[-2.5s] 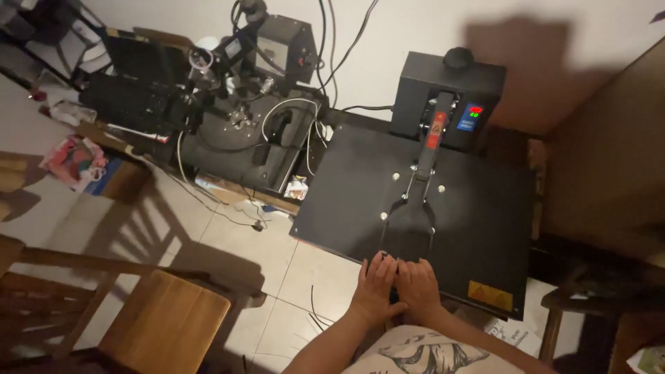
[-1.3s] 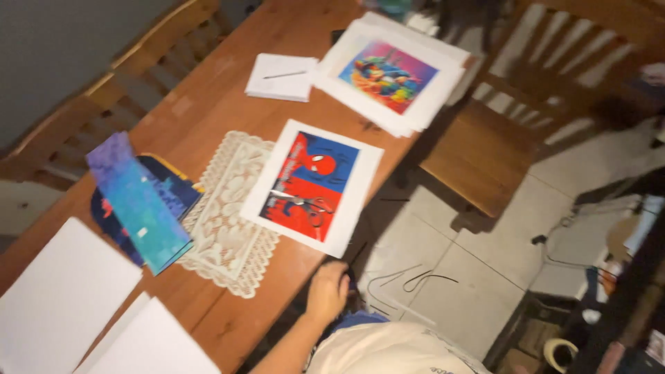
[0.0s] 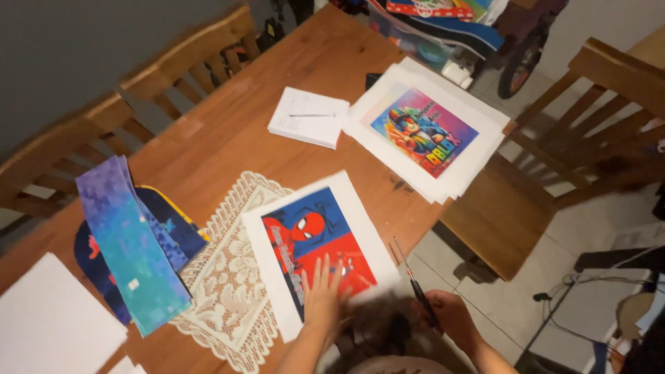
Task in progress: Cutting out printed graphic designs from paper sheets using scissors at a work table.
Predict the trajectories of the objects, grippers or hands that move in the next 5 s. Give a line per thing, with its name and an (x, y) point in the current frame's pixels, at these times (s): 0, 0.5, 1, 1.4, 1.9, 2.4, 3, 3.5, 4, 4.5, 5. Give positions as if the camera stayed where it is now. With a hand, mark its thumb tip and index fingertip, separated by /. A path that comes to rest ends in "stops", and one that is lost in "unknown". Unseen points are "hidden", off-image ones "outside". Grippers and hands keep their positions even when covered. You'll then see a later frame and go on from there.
Spider-Man printed sheet: (320, 252) (326, 241) (328, 246) (326, 238) (324, 238) (322, 235) (322, 235) (322, 237) (322, 239) (322, 241) (324, 244)
black-handled scissors: (418, 288) (440, 331) (393, 345) (372, 346) (354, 342) (357, 343) (357, 344) (354, 343) (351, 340) (347, 338) (343, 338)
left hand: (350, 287)/(339, 259) (314, 305)/(291, 304) (327, 313)/(307, 314) (318, 311)/(310, 312) (324, 311)/(320, 317) (327, 313)/(323, 317) (328, 316)/(326, 320) (329, 317)/(327, 321) (331, 319)/(329, 321) (334, 325)/(331, 326) (336, 329)/(332, 330)
right hand: (422, 307)/(418, 310) (448, 335)/(449, 349) (391, 350)/(399, 364) (370, 361)/(380, 368) (363, 357)/(364, 365) (355, 360)/(367, 369) (352, 361)/(367, 370) (349, 363)/(366, 371) (351, 359)/(364, 373) (350, 355)/(361, 369) (348, 349)/(359, 364)

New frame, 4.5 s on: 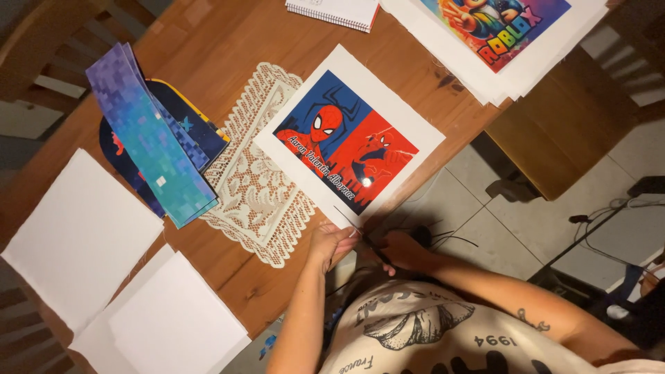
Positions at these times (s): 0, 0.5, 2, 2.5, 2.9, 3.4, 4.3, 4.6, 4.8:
Spider-Man printed sheet: (347, 142) (348, 147) (350, 154) stops
black-handled scissors: (368, 241) (364, 241) (349, 229) (345, 225) (340, 220) (336, 215) (326, 212) (324, 211) (321, 208)
left hand: (356, 228)/(353, 229) (357, 233)/(354, 234) (360, 235)/(361, 236) (364, 237)/(364, 237) (372, 247)/(359, 241) (366, 241)/(356, 239) (368, 233)/(349, 242) (364, 234)/(343, 240) (369, 237)/(352, 249)
right hand: (370, 256)/(380, 269) (369, 251)/(378, 265) (350, 242)/(364, 254) (351, 234)/(360, 243) (349, 230)/(355, 237) (346, 224)/(349, 228) (333, 218)/(338, 222) (332, 218)/(337, 222) (329, 214)/(333, 218)

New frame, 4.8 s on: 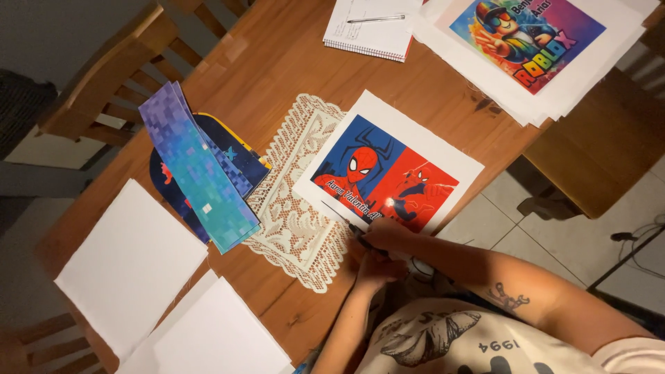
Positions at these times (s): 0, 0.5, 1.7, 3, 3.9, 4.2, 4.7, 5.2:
black-handled scissors: (357, 232) (352, 230) (334, 219) (319, 215) (326, 194) (391, 151) (433, 155) (438, 213)
white trimmed strip: hidden hidden (383, 249) (382, 248) (370, 285) (346, 336) hidden hidden
left hand: (407, 260)/(391, 273) (406, 259)/(400, 260) (407, 267)/(408, 268) (407, 269)/(406, 270) (385, 310)/(379, 315) (371, 317)/(367, 319) (406, 251)/(396, 228) (408, 220)/(395, 194)
right hand: (366, 238)/(370, 242) (359, 235)/(368, 236) (337, 231)/(346, 237) (320, 225)/(330, 228) (323, 209)/(345, 207) (395, 169)/(404, 161) (442, 171)/(453, 160) (434, 235)/(443, 239)

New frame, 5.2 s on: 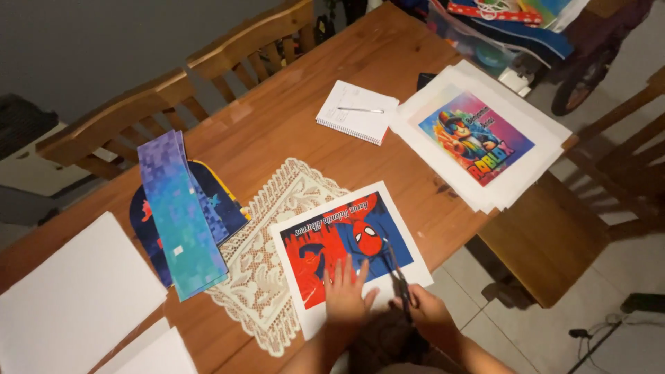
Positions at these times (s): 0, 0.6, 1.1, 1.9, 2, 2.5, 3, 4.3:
Spider-Man printed sheet: (348, 255) (358, 223) stops
black-handled scissors: (400, 283) (444, 322) (426, 321) (412, 315) stops
left hand: (373, 288)/(363, 260) (319, 257)/(307, 237) (353, 299)/(344, 296) (357, 292)/(366, 304) (357, 287)/(366, 300) (375, 289)/(370, 293) (377, 291)/(371, 294) (379, 295)/(375, 300)
right hand: (395, 303)/(403, 308) (451, 341)/(449, 348) (435, 343)/(431, 354) (406, 331)/(422, 339) (406, 331)/(422, 339) (406, 335)/(423, 341) stops

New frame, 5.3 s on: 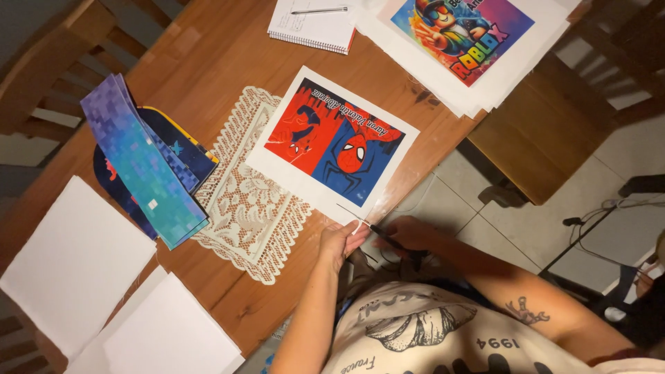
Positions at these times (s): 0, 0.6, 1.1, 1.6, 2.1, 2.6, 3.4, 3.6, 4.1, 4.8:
Spider-Man printed sheet: (332, 148) (334, 152) (336, 157) (336, 158) (338, 159) (340, 160) stops
black-handled scissors: (377, 231) (375, 232) (369, 232) (363, 229) (361, 227) (360, 227) (351, 223) (352, 222) (346, 222) (334, 218)
left hand: (360, 220)/(358, 225) (365, 226)/(361, 229) (369, 227)/(361, 234) (369, 228)/(365, 236) (370, 228)/(367, 238) (379, 241)/(369, 242) (377, 266)/(367, 245) (386, 245)/(365, 244) (382, 235)/(365, 242) (376, 235)/(368, 241)
right hand: (381, 244)/(393, 254) (379, 247)/(387, 257) (371, 248)/(376, 254) (366, 248)/(372, 256) (370, 239)/(375, 251) (369, 231)/(375, 240) (358, 231)/(364, 239) (358, 229)/(365, 237) (351, 227)/(358, 237) (338, 235)/(346, 240)

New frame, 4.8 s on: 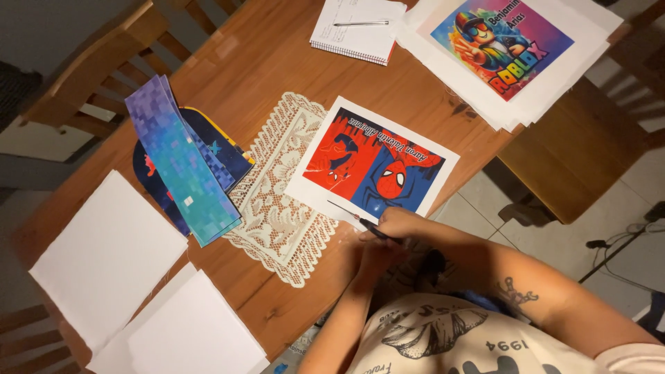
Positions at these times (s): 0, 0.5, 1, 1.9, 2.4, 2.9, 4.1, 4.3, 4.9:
black-handled scissors: (369, 224) (366, 223) (358, 221) (347, 218) (343, 215) (338, 214) (325, 209) (324, 209) (316, 207)
left hand: (401, 245)/(393, 250) (405, 244)/(395, 251) (410, 248)/(398, 250) (409, 244)/(392, 251) (409, 245)/(398, 260) (412, 245)/(398, 261) (415, 253)/(410, 261) stops
right hand: (373, 241)/(380, 247) (367, 240)/(378, 243) (358, 234)/(371, 240) (352, 231)/(360, 235) (345, 228)/(356, 232) (336, 225)/(352, 229) (321, 221)/(339, 224) (320, 222)/(337, 222) (311, 221)/(332, 221)

